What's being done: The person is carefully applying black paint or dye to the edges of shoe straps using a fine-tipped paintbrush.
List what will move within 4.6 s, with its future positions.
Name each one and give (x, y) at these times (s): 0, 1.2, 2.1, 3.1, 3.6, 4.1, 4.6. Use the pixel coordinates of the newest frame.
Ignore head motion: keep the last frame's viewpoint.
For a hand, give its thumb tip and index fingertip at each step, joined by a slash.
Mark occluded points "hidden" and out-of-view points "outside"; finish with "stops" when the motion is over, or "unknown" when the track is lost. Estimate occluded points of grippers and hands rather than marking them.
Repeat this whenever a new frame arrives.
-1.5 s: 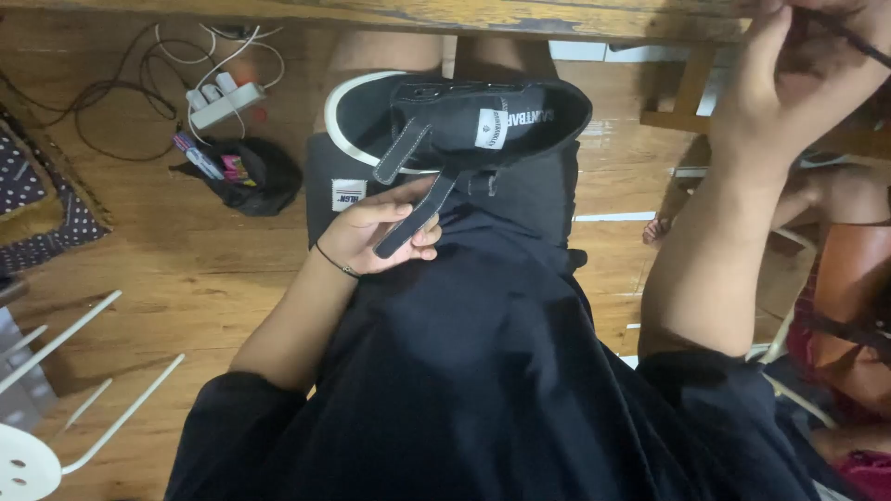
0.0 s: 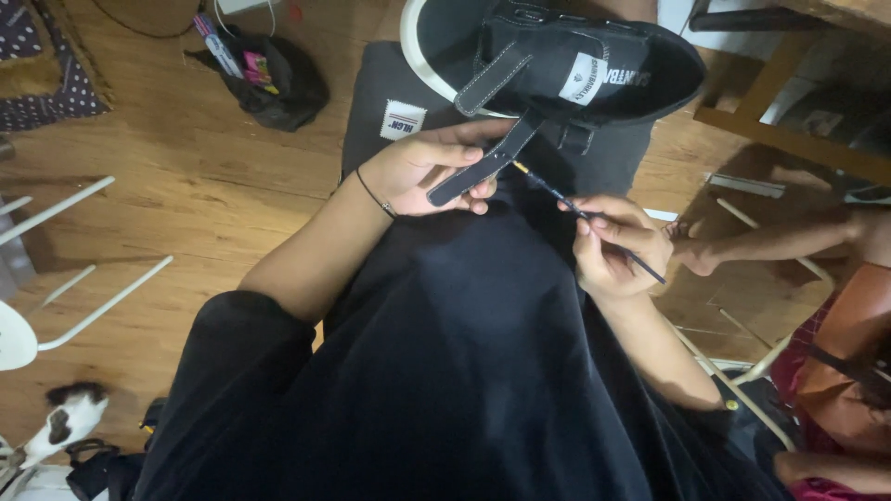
right hand: (575, 218)/(590, 224) (576, 212)/(591, 218) (576, 214)/(589, 219) (578, 219)/(591, 227) (593, 218)/(610, 220) (587, 218)/(604, 227) (584, 213)/(598, 222)

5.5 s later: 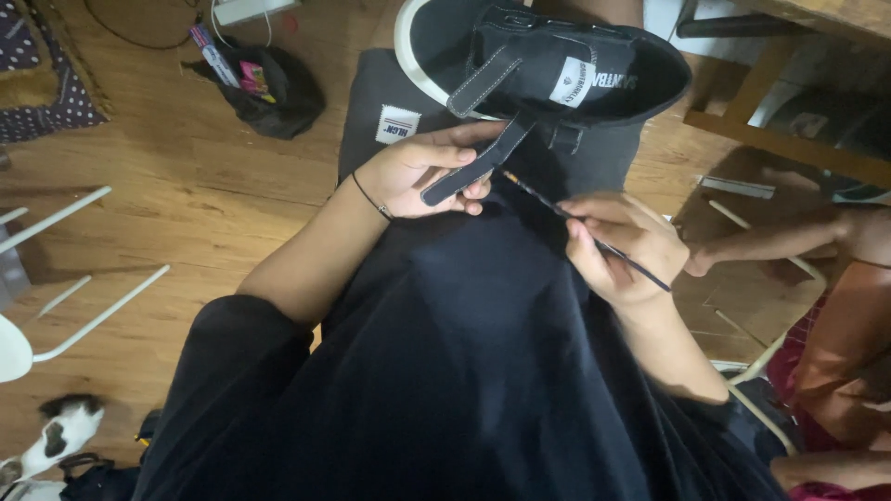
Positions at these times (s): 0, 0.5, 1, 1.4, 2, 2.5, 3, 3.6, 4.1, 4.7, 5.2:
thin black paintbrush: (583, 228) hidden hidden hidden hidden (612, 191) (605, 183) (608, 191) (604, 188) (599, 199) (604, 191)
right hand: (571, 219)/(583, 231) outside outside outside (848, 245)/(838, 236) (617, 188)/(633, 194) (607, 180)/(621, 189) (602, 188)/(614, 194) (594, 187)/(611, 192) (587, 197)/(606, 203) (594, 193)/(611, 199)

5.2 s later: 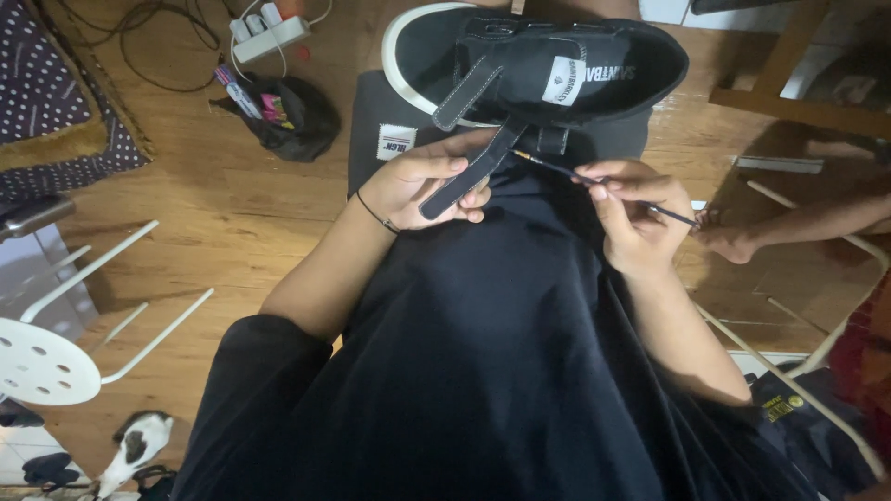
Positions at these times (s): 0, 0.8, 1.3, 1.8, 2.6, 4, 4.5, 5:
thin black paintbrush: (601, 185) (602, 185) (662, 222) hidden hidden (604, 181) stops
right hand: (591, 188)/(609, 192) (594, 178)/(614, 183) (653, 215)/(661, 222) outside (885, 130)/outside (596, 177)/(617, 183) (588, 186)/(610, 190) (587, 182)/(609, 190)

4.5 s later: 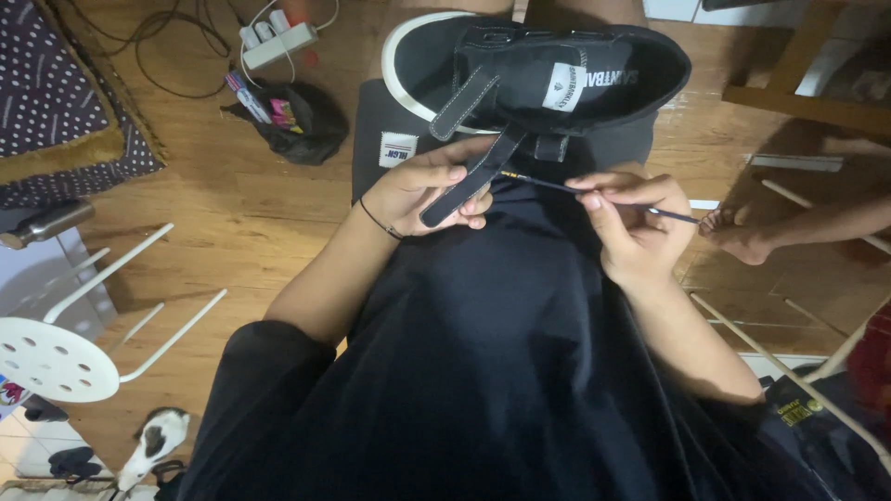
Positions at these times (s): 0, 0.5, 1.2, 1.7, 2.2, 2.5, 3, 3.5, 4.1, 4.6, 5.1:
thin black paintbrush: (596, 195) (598, 193) (604, 187) (606, 194) (612, 192) (620, 198) (609, 200) (607, 207) (599, 205) (689, 244) (798, 135)
right hand: (588, 193)/(610, 198) (586, 190)/(608, 198) (596, 184)/(617, 193) (591, 187)/(615, 200) (599, 187)/(623, 197) (604, 187)/(629, 200) (591, 185)/(616, 199) (588, 195)/(610, 208) (584, 193)/(603, 206) (678, 244)/(684, 246) outside

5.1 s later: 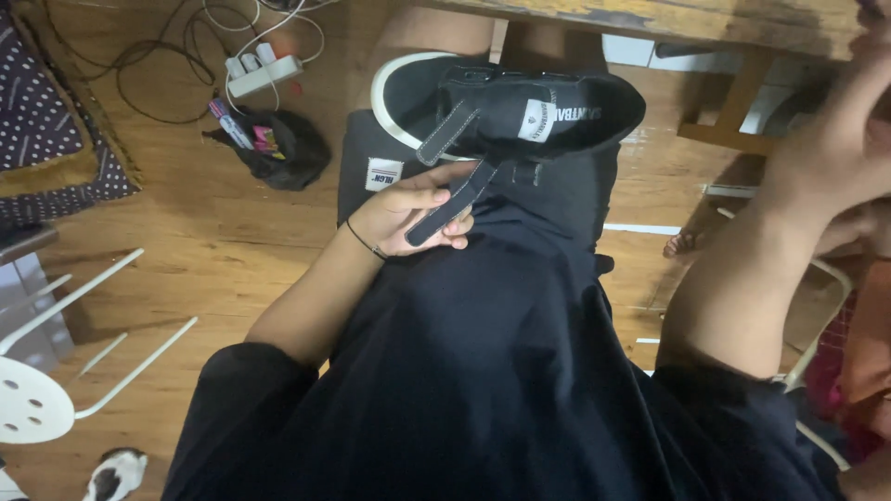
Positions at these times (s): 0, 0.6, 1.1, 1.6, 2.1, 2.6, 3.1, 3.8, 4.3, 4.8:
thin black paintbrush: (733, 164) (872, 6) (756, 110) (673, 185) (611, 241) (560, 236) (548, 241) (561, 234) stops
right hand: outside/(858, 42) outside/(862, 20) outside/(857, 16) unknown

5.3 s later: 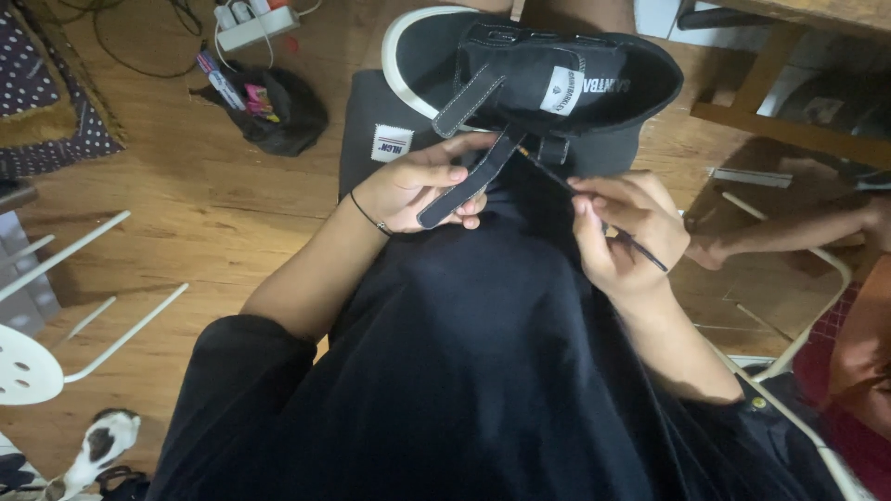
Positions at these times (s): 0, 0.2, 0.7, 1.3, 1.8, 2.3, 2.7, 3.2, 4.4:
thin black paintbrush: (589, 206) (590, 208) (590, 210) (591, 214) (597, 217) outside outside hidden (582, 217)
right hand: (574, 198)/(586, 210) (575, 196)/(587, 211) (574, 199)/(588, 214) (576, 201)/(588, 219) (578, 204)/(593, 221) outside outside unknown

